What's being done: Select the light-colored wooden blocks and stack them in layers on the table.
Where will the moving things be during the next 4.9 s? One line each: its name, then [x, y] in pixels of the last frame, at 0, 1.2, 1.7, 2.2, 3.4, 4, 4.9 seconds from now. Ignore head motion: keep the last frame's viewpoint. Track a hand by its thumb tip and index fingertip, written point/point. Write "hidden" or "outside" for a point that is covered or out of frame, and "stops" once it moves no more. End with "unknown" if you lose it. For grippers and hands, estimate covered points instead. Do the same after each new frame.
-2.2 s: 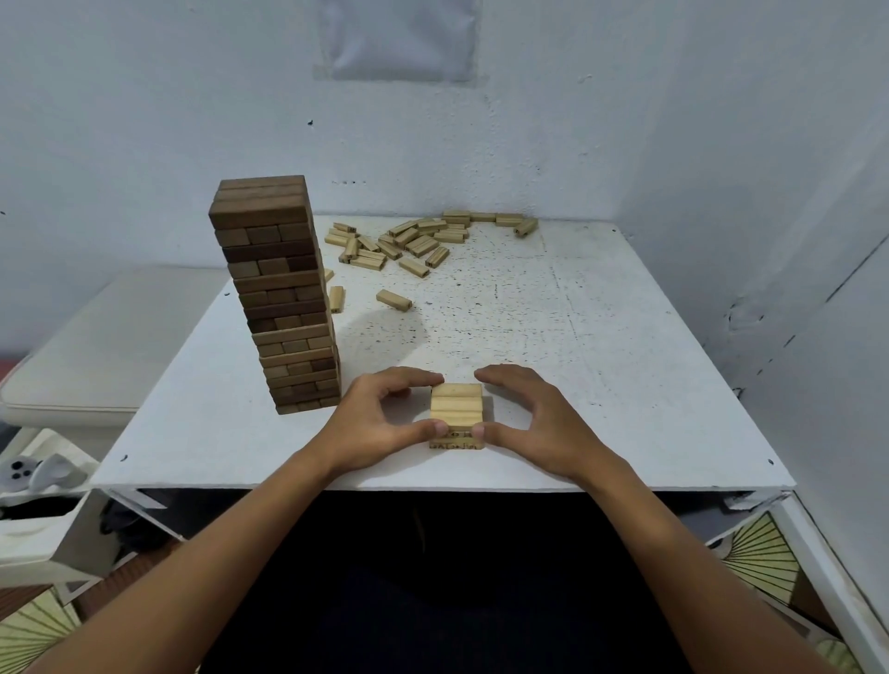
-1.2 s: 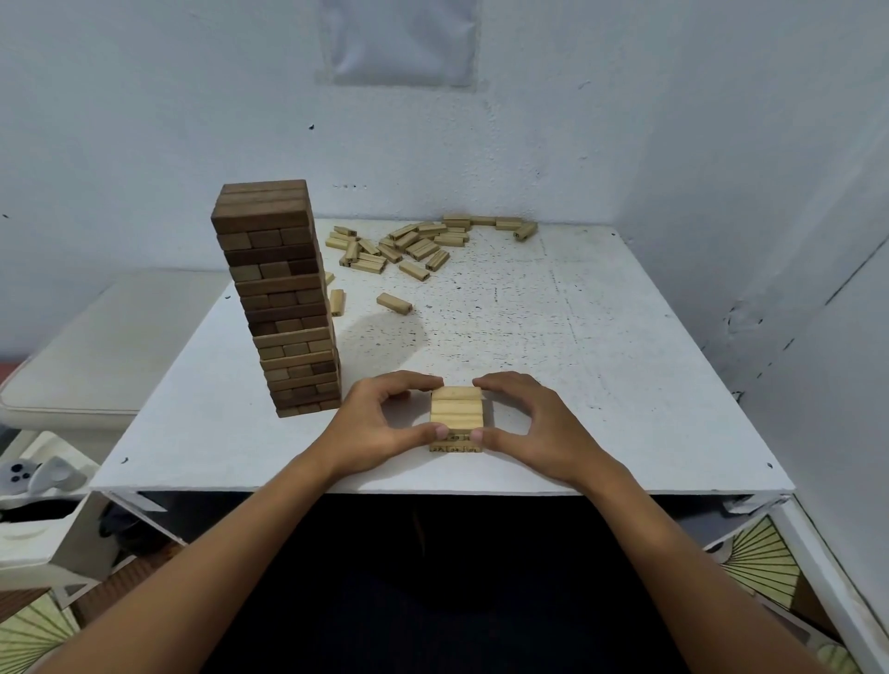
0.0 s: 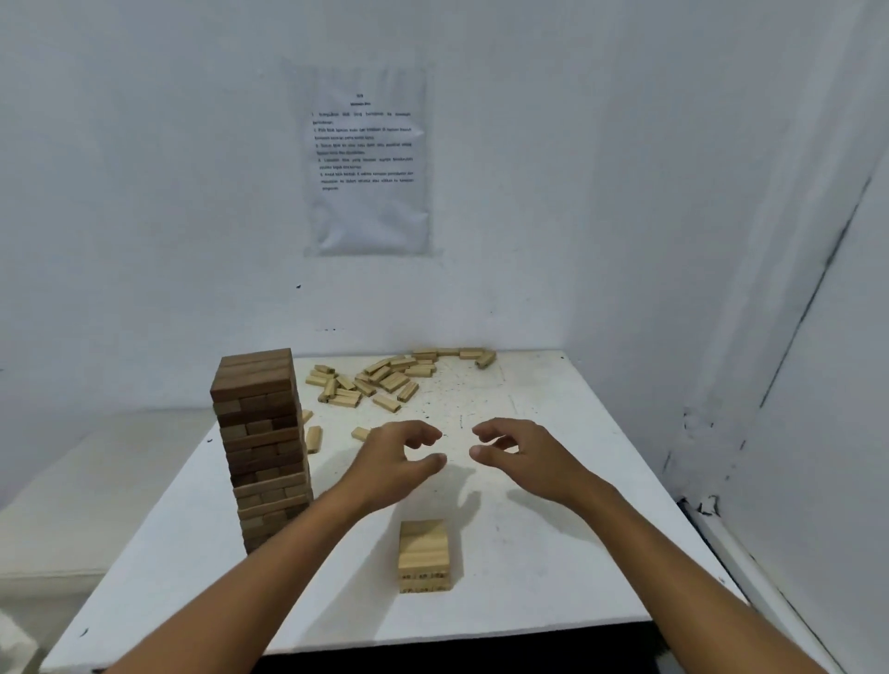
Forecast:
light wooden block: [407, 391] hidden [452, 385] [493, 468] [518, 526] stops
pair of light wooden blocks: [485, 359] [483, 361] [492, 395] [528, 463] [541, 530] stops
left hand: [444, 451]/[442, 431] [425, 376]/[424, 375] [455, 373]/[447, 368] [498, 471]/[492, 459] [537, 556]/[527, 515] [533, 556]/[528, 509] [524, 564]/[523, 495]
right hand: [471, 446]/[470, 428] [475, 362]/[482, 355] [477, 407]/[484, 379] [507, 488]/[512, 442] [548, 554]/[543, 483] [545, 561]/[542, 487] [531, 557]/[538, 477]

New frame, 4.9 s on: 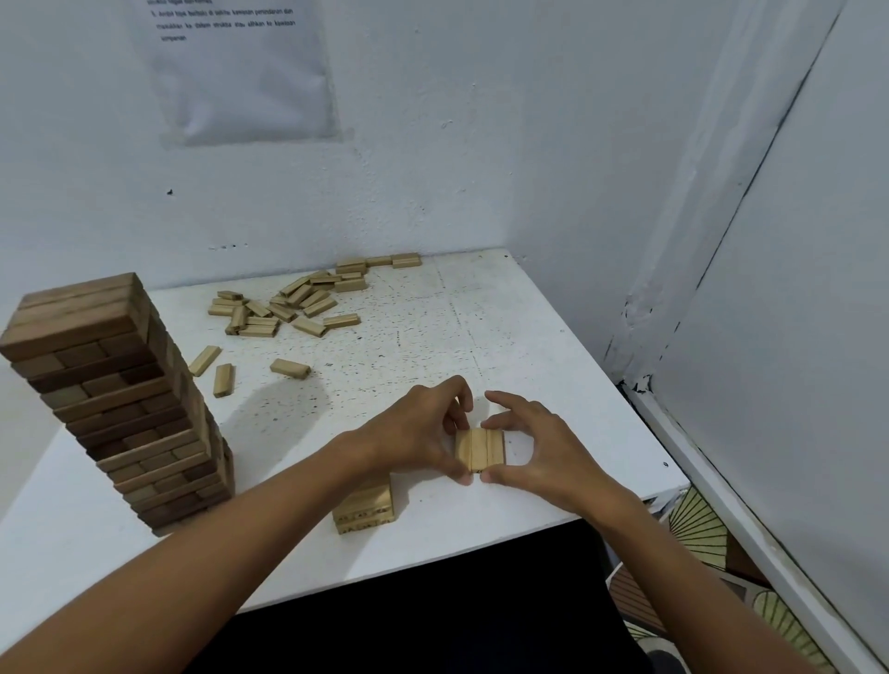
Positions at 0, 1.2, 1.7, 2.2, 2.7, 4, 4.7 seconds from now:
light wooden block: [464, 449] [338, 475] stops
pair of light wooden blocks: [486, 449] [369, 467] stops
left hand: [473, 483]/[468, 413] [353, 509]/[335, 440] [355, 509]/[339, 443] [355, 511]/[341, 446] [361, 509]/[344, 424] [356, 508]/[354, 428] [361, 507]/[359, 431]
right hand: [480, 475]/[483, 393] [367, 496]/[352, 416] [363, 502]/[348, 421] [363, 507]/[349, 421] [373, 511]/[356, 415] stops

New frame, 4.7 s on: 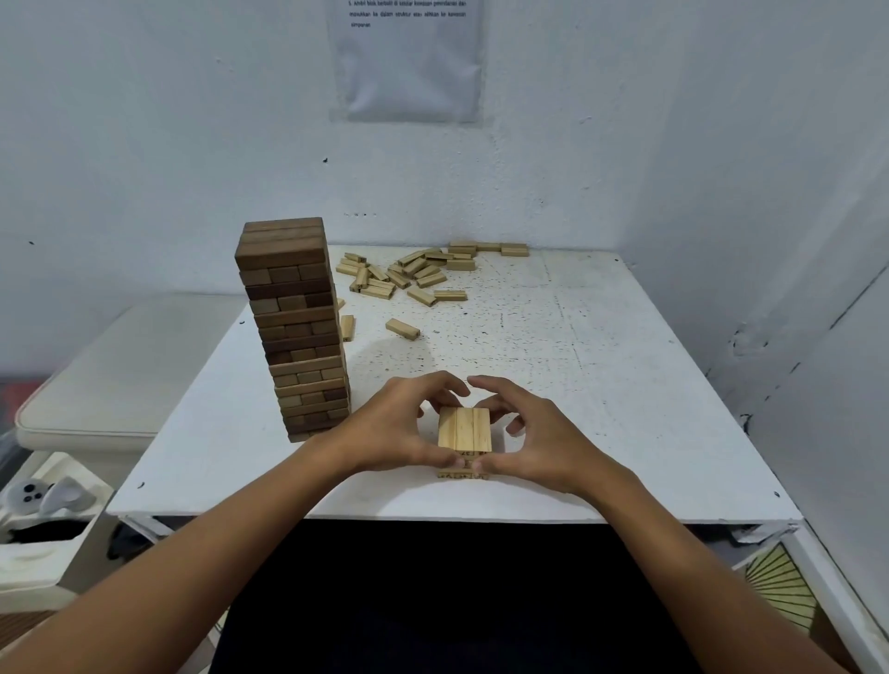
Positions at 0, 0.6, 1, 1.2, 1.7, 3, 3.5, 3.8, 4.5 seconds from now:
light wooden block: [421, 295] [421, 295] [421, 295] [421, 295] [421, 295] [456, 319] [476, 336] [440, 361] [496, 362]
light wooden block: [450, 295] [450, 295] [450, 295] [450, 295] [450, 295] [506, 317] [493, 301] hidden hidden
light wooden block: [403, 328] [403, 328] [403, 328] [403, 328] [403, 328] [403, 328] [403, 328] [403, 328] [531, 350]
left hand: [463, 457]/[469, 390] [474, 421]/[468, 377] [471, 427]/[465, 380] [467, 420]/[459, 378] [473, 361]/[459, 341] [453, 309]/[453, 308] [488, 346]/[480, 316] [453, 370]/[445, 336] [502, 382]/[507, 335]
right hand: [471, 466]/[467, 379] [484, 428]/[478, 368] [491, 404]/[487, 370] [499, 391]/[489, 374] [500, 344]/[495, 326] [507, 317]/[498, 299] [484, 312]/[477, 304] [403, 329]/[407, 308] [529, 353]/[546, 365]

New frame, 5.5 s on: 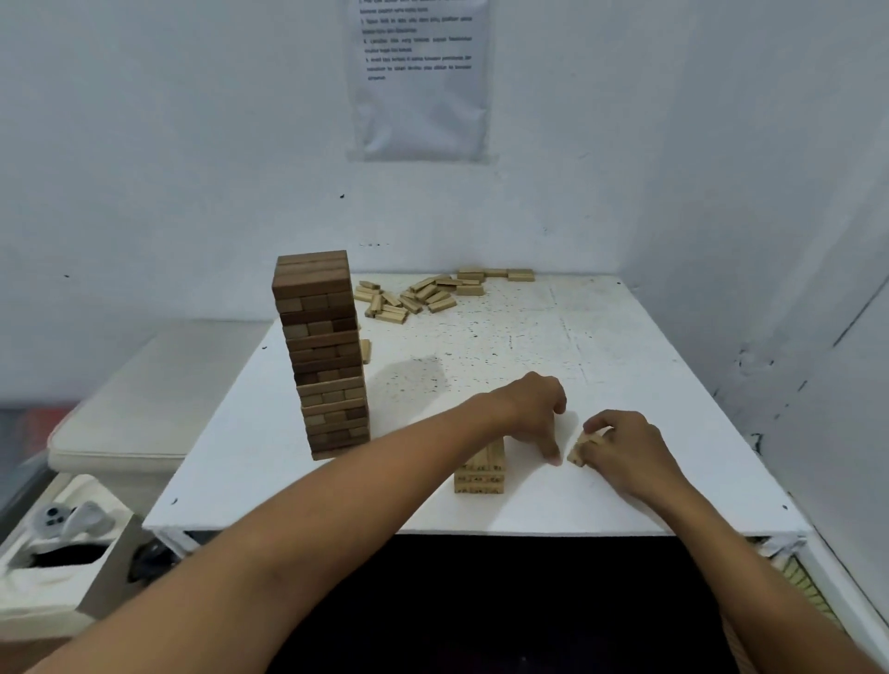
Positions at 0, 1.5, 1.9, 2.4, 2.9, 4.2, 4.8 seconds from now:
light wooden block: hidden [571, 442] [583, 431] [595, 427] [608, 425] [608, 425] [600, 424]
light wooden block: hidden [582, 446] [589, 442] [596, 437] [606, 436] [606, 436] [598, 435]
light wooden block: [579, 450] [593, 452] stops
left hand: [562, 461]/[559, 404] [572, 469]/[587, 427] [567, 445]/[598, 402] [577, 458]/[610, 390] [581, 347]/[601, 352] [607, 398]/[590, 356] [593, 466]/[583, 425]
right hand: [574, 456]/[582, 435] [594, 471]/[598, 410] [574, 457]/[604, 414] [601, 450]/[615, 418] [647, 396]/[627, 391] [633, 405]/[636, 372] [607, 462]/[604, 403]

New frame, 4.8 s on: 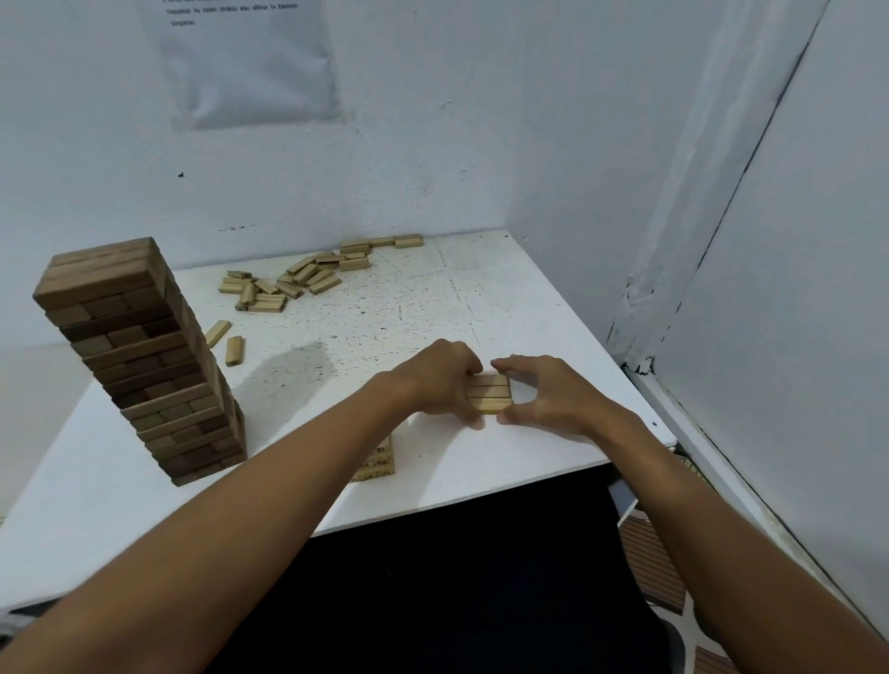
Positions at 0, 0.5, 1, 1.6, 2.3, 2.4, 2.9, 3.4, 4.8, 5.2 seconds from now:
light wooden block: [488, 381] [493, 381] [397, 362] [358, 405] stops
light wooden block: [488, 392] [493, 391] [397, 372] [358, 418] stops
light wooden block: [489, 404] [491, 402] [397, 385] [360, 433] stops
left hand: [484, 424]/[474, 384] [483, 415]/[479, 382] [386, 403]/[391, 357] [348, 453]/[355, 398] [352, 459]/[349, 391] [353, 460]/[343, 383] [354, 458]/[341, 384] [357, 384]/[352, 351] [360, 374]/[345, 342] [360, 301]/[347, 290]
right hand: [498, 417]/[492, 359] [497, 412]/[490, 364] [411, 398]/[397, 354] [375, 441]/[357, 395] [371, 447]/[352, 386] [368, 446]/[353, 378] [373, 456]/[366, 377] [373, 381]/[371, 343] [344, 321]/[332, 313] [380, 281]/[374, 274]

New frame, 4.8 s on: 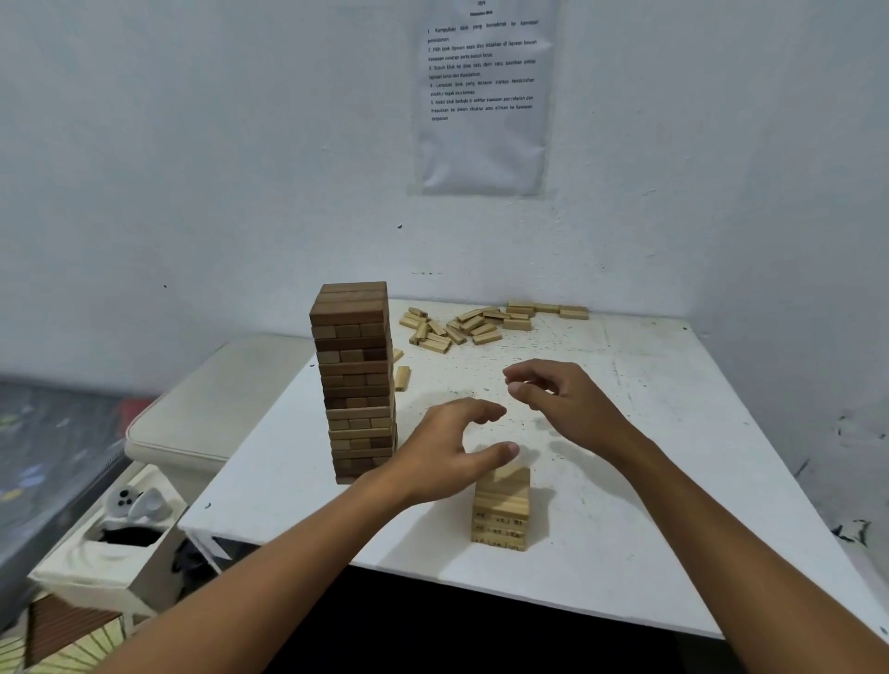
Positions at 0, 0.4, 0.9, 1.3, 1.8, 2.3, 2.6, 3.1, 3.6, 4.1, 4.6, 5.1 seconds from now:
light wooden block: [486, 336] [486, 336] hidden hidden hidden [525, 368] [508, 404] [486, 413] [547, 404] [596, 486] [613, 491] [633, 496]
light wooden block: [517, 324] [517, 324] [518, 317] [508, 326] [526, 338] [519, 327] [461, 355] hidden hidden hidden [677, 508] [678, 514]
light wooden block: [401, 378] [401, 378] [401, 378] [401, 378] [401, 378] [401, 378] [401, 378] [408, 383] [564, 403] [639, 489] [646, 504] [652, 505]
left hand: [517, 440]/[506, 402] [524, 365]/[512, 351] [501, 346]/[498, 334] [494, 341]/[493, 340] [503, 358]/[502, 354] [524, 362]/[527, 356] [510, 408]/[515, 394] [485, 417]/[491, 400] [550, 404]/[552, 398] [615, 478]/[601, 461] [614, 520]/[630, 472] [640, 523]/[645, 484]
right hand: [511, 384]/[501, 373] [546, 351]/[541, 342] [530, 322]/[522, 319] [518, 330]/[514, 324] [533, 342]/[521, 330] [509, 338]/[510, 336] [453, 362]/[443, 354] [421, 383]/[404, 382] [562, 399]/[569, 409] [637, 482]/[670, 522] [654, 488]/[673, 474] [670, 501]/[677, 492]

